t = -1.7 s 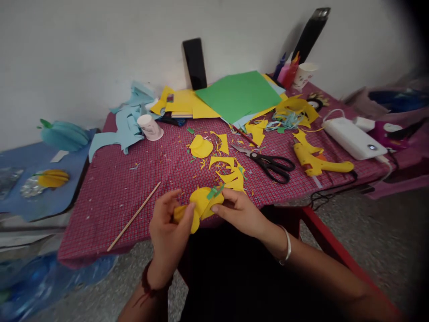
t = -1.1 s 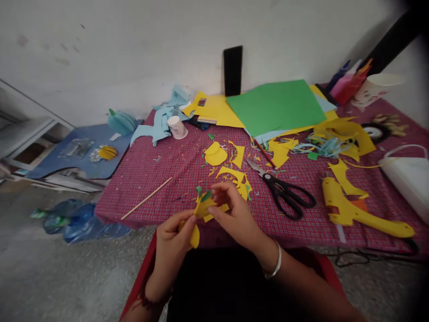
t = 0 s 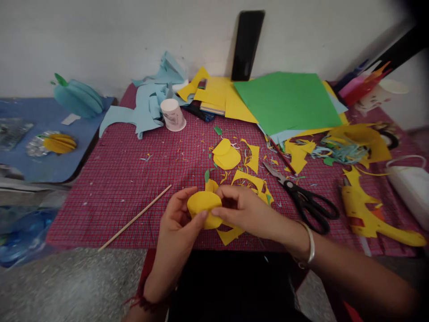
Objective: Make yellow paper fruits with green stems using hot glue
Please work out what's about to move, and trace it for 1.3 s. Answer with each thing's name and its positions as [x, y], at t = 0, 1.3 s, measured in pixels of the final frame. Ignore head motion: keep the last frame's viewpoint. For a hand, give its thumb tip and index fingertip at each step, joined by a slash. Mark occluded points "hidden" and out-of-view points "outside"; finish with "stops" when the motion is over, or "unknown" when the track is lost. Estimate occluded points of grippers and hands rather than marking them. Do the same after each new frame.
round yellow paper cutout: [204, 209] [215, 207]
left hand: [204, 209]/[194, 191] [200, 211]/[203, 195]
right hand: [212, 208]/[219, 209] [223, 208]/[230, 214]

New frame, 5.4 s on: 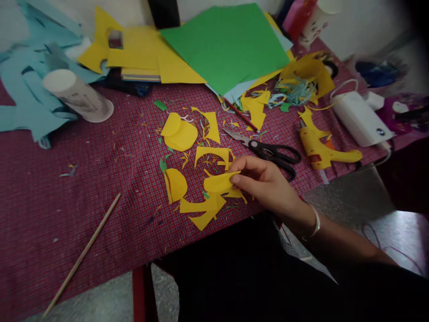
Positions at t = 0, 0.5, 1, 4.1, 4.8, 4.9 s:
round yellow paper cutout: [221, 183] [215, 187] [210, 162] hidden hidden hidden
yellow hot glue gun: [319, 150] [319, 150] [319, 150] [271, 161] [223, 165] [224, 165]
right hand: [230, 179]/[232, 178] [222, 182]/[224, 180] [210, 170]/[211, 164] [250, 180]/[238, 165] [208, 178]/[194, 166] [208, 178]/[194, 166]

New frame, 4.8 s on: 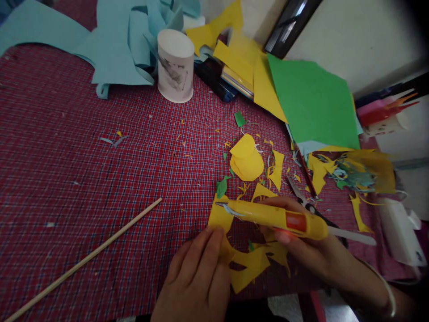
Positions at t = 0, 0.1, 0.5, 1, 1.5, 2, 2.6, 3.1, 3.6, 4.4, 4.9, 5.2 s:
yellow hot glue gun: [280, 218] [280, 218] [280, 222] [283, 217] [281, 215] [285, 222] [279, 225] [278, 222] [275, 243] [275, 245] [272, 246] [287, 229]
left hand: [219, 269]/[223, 269] [221, 278]/[226, 271] [226, 288]/[231, 276] [222, 270]/[226, 268] [220, 270]/[226, 267] [220, 273]/[222, 273] [221, 272]/[223, 272] [224, 281]/[224, 268] [229, 288]/[228, 270] [229, 286]/[228, 272] stops
right hand: [273, 233]/[262, 210] [273, 233]/[262, 210] [274, 238]/[260, 212] [274, 231]/[262, 208] [274, 228]/[261, 205] [275, 235]/[262, 211] [275, 241]/[258, 221] [273, 239]/[257, 216] [270, 257]/[254, 231] [270, 257]/[256, 232] [268, 260]/[253, 233] [279, 245]/[266, 221]

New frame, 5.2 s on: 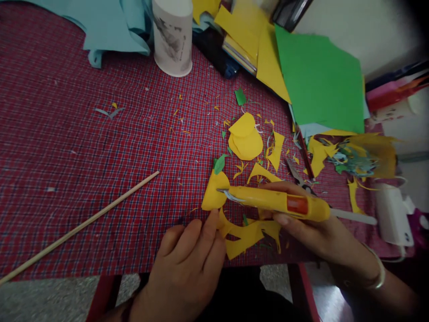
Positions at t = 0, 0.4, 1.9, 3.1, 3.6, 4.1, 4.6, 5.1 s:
round yellow paper cutout: hidden hidden hidden hidden [199, 223] [224, 248] [236, 273] [237, 175]
yellow hot glue gun: [282, 202] [280, 216] [284, 209] [296, 213] [322, 214] [350, 215] stops
left hand: [221, 248]/[222, 241] [221, 246]/[222, 238] [219, 244]/[221, 237] [217, 240]/[221, 237] [190, 229]/[198, 216] [220, 253]/[211, 250] [225, 272]/[216, 262] [203, 243]/[212, 238]
right hand: [272, 217]/[262, 195] [274, 227]/[262, 203] [280, 222]/[270, 198] [295, 224]/[286, 194] unknown

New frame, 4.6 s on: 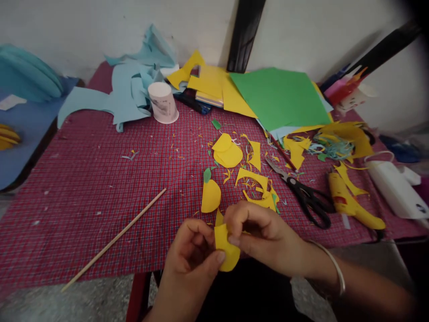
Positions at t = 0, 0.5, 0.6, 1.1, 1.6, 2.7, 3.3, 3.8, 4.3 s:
round yellow paper cutout: [227, 248] [218, 180] [214, 187] [214, 192] [220, 187] [210, 195] stops
left hand: [222, 252]/[213, 244] [206, 238]/[211, 231] [207, 234]/[212, 227] [199, 233]/[206, 224] [185, 171]/[185, 177] [178, 167]/[181, 172] stops
right hand: [230, 241]/[237, 241] [225, 179]/[222, 179] [220, 183]/[218, 185] [228, 189]/[216, 189] [233, 183]/[223, 185] [222, 192]/[212, 193] [221, 190]/[211, 190] [219, 192]/[211, 193] [219, 193]/[210, 196]

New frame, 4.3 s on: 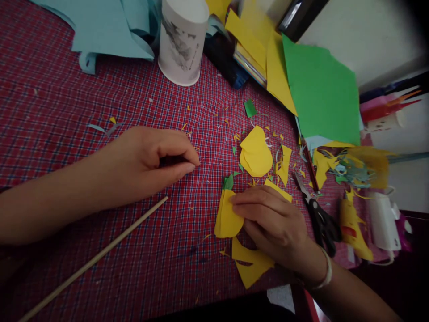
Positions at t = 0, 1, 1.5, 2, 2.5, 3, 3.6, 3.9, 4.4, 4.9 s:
round yellow paper cutout: [231, 216] [226, 216] [225, 217] [222, 217] [221, 216] [223, 213] stops
left hand: [195, 166]/[195, 175] [193, 177]/[194, 188] [194, 176]/[192, 185] [196, 175]/[193, 185] [194, 175]/[194, 183] [191, 178]/[195, 184] [191, 176]/[194, 185] [195, 178]/[194, 187] [211, 212]/[219, 219] [212, 262]/[228, 231]
right hand: [243, 213]/[233, 216] [234, 217]/[229, 220] [236, 219]/[227, 216] [235, 221]/[225, 221] [230, 219]/[224, 222] [223, 230]/[219, 235] [214, 242]/[214, 234] [244, 251]/[236, 233] [234, 229]/[227, 230] [233, 219]/[229, 216]

